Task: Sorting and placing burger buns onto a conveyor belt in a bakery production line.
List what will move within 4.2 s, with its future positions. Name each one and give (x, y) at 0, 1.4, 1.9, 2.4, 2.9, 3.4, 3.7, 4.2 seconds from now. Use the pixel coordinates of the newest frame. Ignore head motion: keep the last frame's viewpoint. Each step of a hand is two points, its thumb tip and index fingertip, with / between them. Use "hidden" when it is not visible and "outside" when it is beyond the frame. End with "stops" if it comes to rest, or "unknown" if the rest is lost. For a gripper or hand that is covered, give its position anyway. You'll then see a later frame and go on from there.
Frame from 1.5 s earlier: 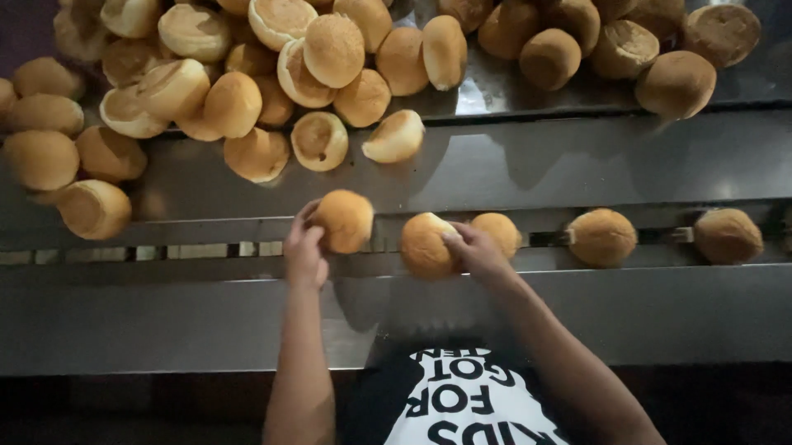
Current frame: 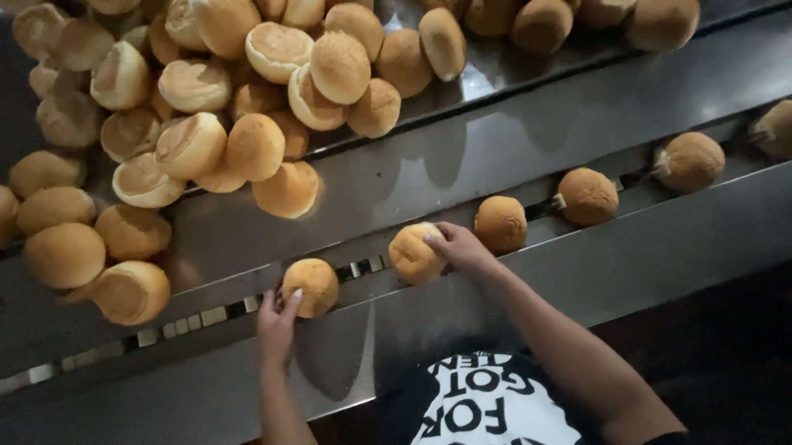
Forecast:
golden bun: (309, 287) (694, 174) stops
golden bun: (417, 252) hidden (715, 172) (715, 172) (715, 172) (715, 172) (715, 172) hidden
golden bun: (286, 189) (316, 166) (308, 202) (407, 272) (421, 259) (492, 248) stops
golden bun: (403, 62) (422, 50) (482, 177) (490, 202) (596, 206) stops
golden bun: (442, 42) (461, 40) (499, 126) (514, 186) (536, 206) (529, 191) (394, 259) (540, 223)
golden bun: hidden hidden hidden (297, 226) (297, 226) (309, 222) (303, 222) (325, 257)
golden bun: (288, 133) (288, 133) (288, 133) (288, 133) (288, 133) (288, 133) (288, 133) (358, 204)
golden bun: (255, 146) (255, 146) (255, 146) (255, 146) (255, 146) (255, 146) (269, 168) (308, 197)
left hand: (298, 292)/(286, 281) (324, 199)/(286, 177) (307, 231)/(280, 217) (378, 293)/(359, 245) (411, 284)/(401, 236) (335, 229)/(284, 205) (315, 206)/(261, 175) (330, 242)/(294, 202)
right hand: (425, 236)/(424, 233) (423, 92)/(423, 67) (513, 160)/(522, 138) (474, 228)/(471, 199) (515, 244)/(507, 226) (511, 235)/(489, 212) (411, 288)/(373, 280) (411, 247)/(403, 210)

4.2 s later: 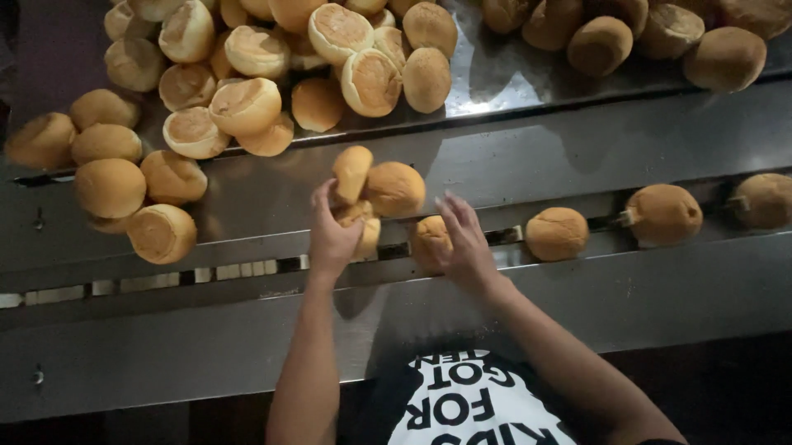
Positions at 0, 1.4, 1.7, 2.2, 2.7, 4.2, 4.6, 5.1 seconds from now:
golden bun: (359, 232) (465, 249) (465, 249) (465, 249) (465, 249) hidden hidden hidden
golden bun: (395, 189) (365, 255) (402, 244) (724, 220) (724, 220) (724, 220) (724, 220) hidden
golden bun: (351, 173) (239, 271) (289, 262) (631, 238) stops
golden bun: (245, 106) (245, 106) (245, 106) (245, 106) (352, 179) (436, 224) (420, 230) (442, 244)
golden bun: (266, 135) (266, 135) (266, 135) (266, 135) (370, 223) (519, 257) stops
golden bun: hidden hidden hidden hidden hidden (383, 254) (421, 262) (362, 261)
golden bun: hidden hidden hidden hidden hidden (302, 194) (300, 195) (248, 270)
left hand: (360, 221)/(333, 177) (280, 269)/(270, 248) (317, 267)/(307, 243) (287, 146)/(238, 104) (377, 249)/(364, 217) (355, 245)/(347, 233) (315, 215)/(292, 181) (284, 283)/(255, 259)
right hand: (436, 241)/(436, 203) (390, 288)/(368, 266) (422, 287)/(407, 264) (463, 283)/(458, 254) (426, 285)/(450, 218) (437, 253)/(446, 221) (450, 226)/(442, 226) (366, 272)/(361, 245)

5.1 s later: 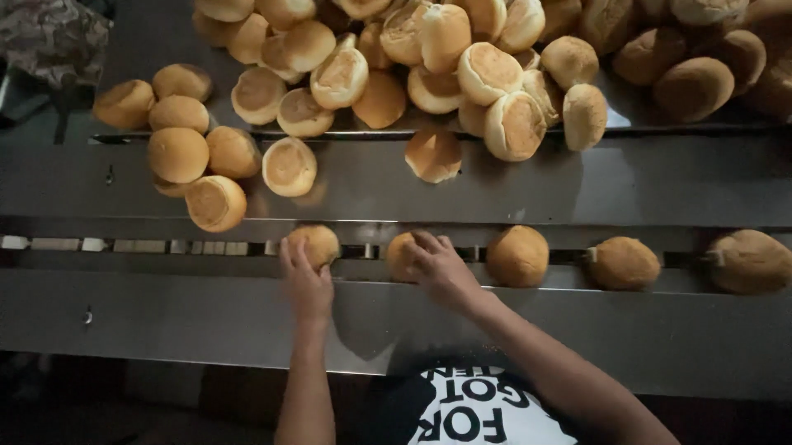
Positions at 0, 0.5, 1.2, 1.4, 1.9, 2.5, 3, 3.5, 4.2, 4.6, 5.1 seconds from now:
golden bun: (408, 256) (516, 241) (516, 241) (516, 241) (516, 241) (516, 241) (516, 241) (516, 241) hidden hidden hidden
golden bun: (313, 246) (680, 287) (680, 287) (680, 287) (680, 287) (680, 287) (680, 287) (680, 287) (680, 287) hidden hidden
golden bun: (433, 156) (420, 150) (389, 222) (339, 235) (583, 283) stops
golden bun: (290, 167) (290, 167) (259, 249) (242, 243) (279, 240) (472, 275) stops
golden bun: (515, 125) (515, 125) (515, 125) (515, 125) (512, 119) (457, 215) (464, 289) (432, 344) (420, 257) (451, 257) (642, 240)
golden bun: (490, 72) (490, 72) (490, 72) (490, 72) (490, 72) (454, 132) (437, 243) (438, 289) (321, 261) (534, 234) (534, 234)
golden bun: hidden hidden hidden hidden hidden (390, 195) (305, 207) (395, 257) (284, 244) (265, 248) (313, 248)
left hand: (324, 267)/(301, 239) (321, 200)/(288, 176) (239, 253)/(232, 250) (234, 250)/(217, 243) (296, 254)/(281, 240) (373, 207)/(426, 198) (297, 206)/(323, 197) (392, 252)/(413, 248) (299, 246)/(294, 245) (288, 247)/(276, 245) (318, 254)/(299, 247)
right hand: (405, 268)/(403, 242) (417, 174)/(418, 127) (403, 261)/(407, 220) (362, 275)/(358, 232) (465, 150)/(516, 98) (481, 216)/(458, 207) (474, 286)/(464, 280) (442, 352)/(431, 341) (460, 251)/(471, 230) (470, 272)/(476, 247) (492, 243)/(498, 215)

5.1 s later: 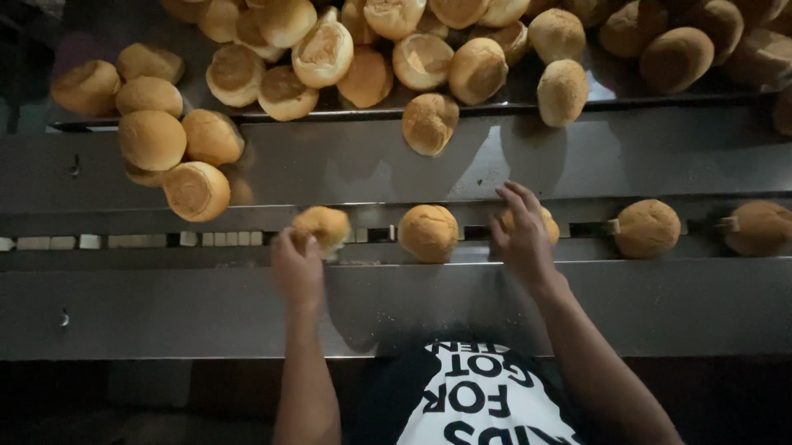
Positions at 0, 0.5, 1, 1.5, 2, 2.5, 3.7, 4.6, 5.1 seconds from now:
golden bun: (321, 230) (383, 239) (459, 201) (459, 201) (459, 201) (459, 201) (459, 201) hidden hidden
golden bun: (562, 93) (536, 98) (456, 189) (413, 242) (782, 214) stops
golden bun: (557, 36) (557, 36) (468, 145) (311, 196) (310, 227) (735, 216) stops
golden bun: (429, 124) (429, 124) (429, 124) (429, 124) (429, 124) (411, 166) (377, 228) (606, 219) (606, 219)
golden bun: (287, 93) (287, 93) (287, 93) (287, 93) (287, 93) (287, 93) (289, 229) (497, 224) (497, 224)
golden bun: hidden hidden hidden hidden hidden hidden hidden (427, 139) (493, 220)
golden bun: hidden hidden hidden (309, 87) (309, 87) (309, 87) (309, 87) (413, 193) (446, 297)
golden bun: hidden hidden hidden hidden hidden hidden (352, 134) (391, 152) (440, 252)
left hand: (315, 240)/(294, 234) (391, 224)/(376, 199) (452, 136)/(422, 129) (314, 209)/(293, 193) (313, 245)/(308, 223) (342, 177)/(315, 138) (307, 225)/(286, 214) (394, 183)/(385, 155) (421, 302)/(422, 262)
right hand: (493, 219)/(497, 191) (528, 129)/(543, 90) (475, 213)/(466, 177) (435, 270)/(418, 236) (440, 212)/(434, 191) (429, 191)/(428, 152) (397, 253)/(398, 223) (490, 229)/(506, 195) (508, 216)/(517, 182)

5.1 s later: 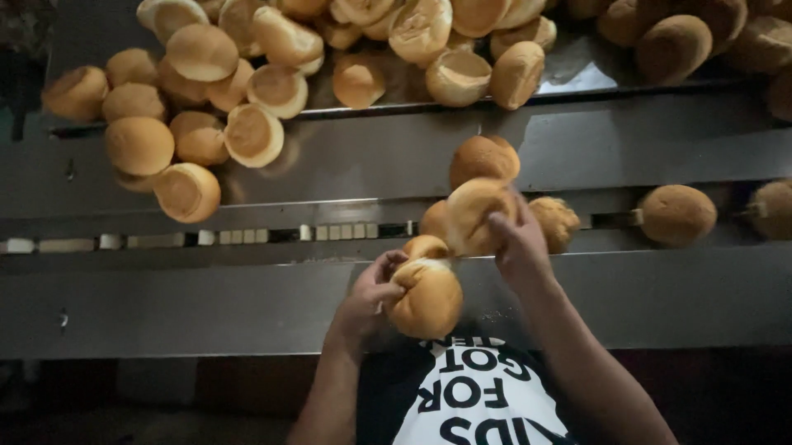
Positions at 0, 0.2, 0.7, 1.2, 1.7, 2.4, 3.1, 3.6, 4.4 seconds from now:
golden bun: (480, 215) (498, 193) (411, 229) (468, 227) (468, 227) (468, 227) (468, 227) (468, 227) hidden
golden bun: (484, 162) (484, 162) (484, 162) (468, 157) (417, 228) outside stops
golden bun: (424, 297) (364, 294) (322, 292) (298, 292) (347, 284) (404, 224) (774, 211) stops
golden bun: (424, 250) (360, 249) (310, 250) (283, 251) (334, 244) (286, 235) (639, 220) stops
golden bun: (458, 77) (458, 77) (458, 77) (458, 77) (458, 77) (458, 77) (458, 77) (458, 92) (369, 191)
golden bun: (517, 74) (517, 74) (517, 74) (517, 74) (517, 74) (517, 74) (517, 74) (517, 74) (515, 171)
left hand: (405, 300)/(407, 260) (339, 304)/(331, 265) (302, 312)/(279, 275) (269, 307)/(255, 278) (319, 297)/(309, 267) (324, 261)/(312, 242) (433, 190)/(427, 155) (472, 118)/(494, 90) (341, 193)/(341, 175)
right hand: (494, 212)/(505, 176) (507, 193)/(532, 159) (417, 242)/(427, 213) (473, 179)/(485, 132) (419, 256)/(421, 210) (409, 249)/(428, 214) (507, 267)/(505, 244) (571, 301)/(574, 278) (490, 197)/(502, 188)

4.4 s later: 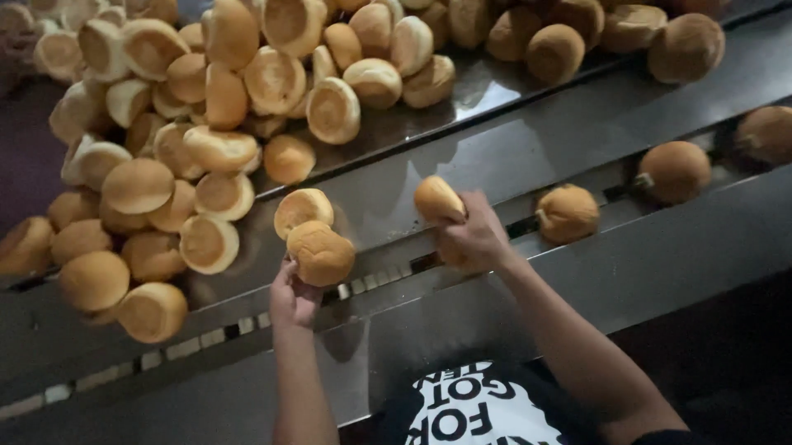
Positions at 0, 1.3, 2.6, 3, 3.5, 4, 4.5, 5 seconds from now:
golden bun: (321, 253) (422, 257) (500, 244) (500, 244) (500, 244) (500, 244) hidden hidden
golden bun: (439, 200) (624, 194) (624, 194) (624, 194) hidden hidden hidden hidden
golden bun: (303, 213) (318, 300) (501, 220) stops
golden bun: (209, 244) (209, 244) (308, 272) (314, 315) (235, 332) (301, 224) stops
golden bun: (224, 194) (224, 194) (290, 239) (361, 272) stops
golden bun: hidden hidden hidden (339, 231) (378, 241) (429, 277) (512, 221) (483, 232)
golden bun: (220, 146) (220, 146) (262, 202) (316, 202) (364, 223) (338, 298) (293, 293) (278, 305)
golden bun: (152, 311) (152, 311) (152, 311) (152, 311) (152, 311) (152, 311) (152, 311) (212, 311)
left hand: (296, 262)/(293, 245) (302, 311)/(293, 293) (324, 284)/(300, 266) (329, 333)/(312, 304) (215, 349)/(228, 329) (372, 298)/(346, 272) (341, 295)/(309, 275) (246, 309)/(184, 309)
right hand: (430, 228)/(440, 216) (433, 262)/(439, 233) (397, 287)/(376, 243) (387, 231)/(375, 202) (449, 198)/(424, 204) (461, 256)/(452, 259) (544, 202)/(544, 197) (369, 230)/(367, 186)

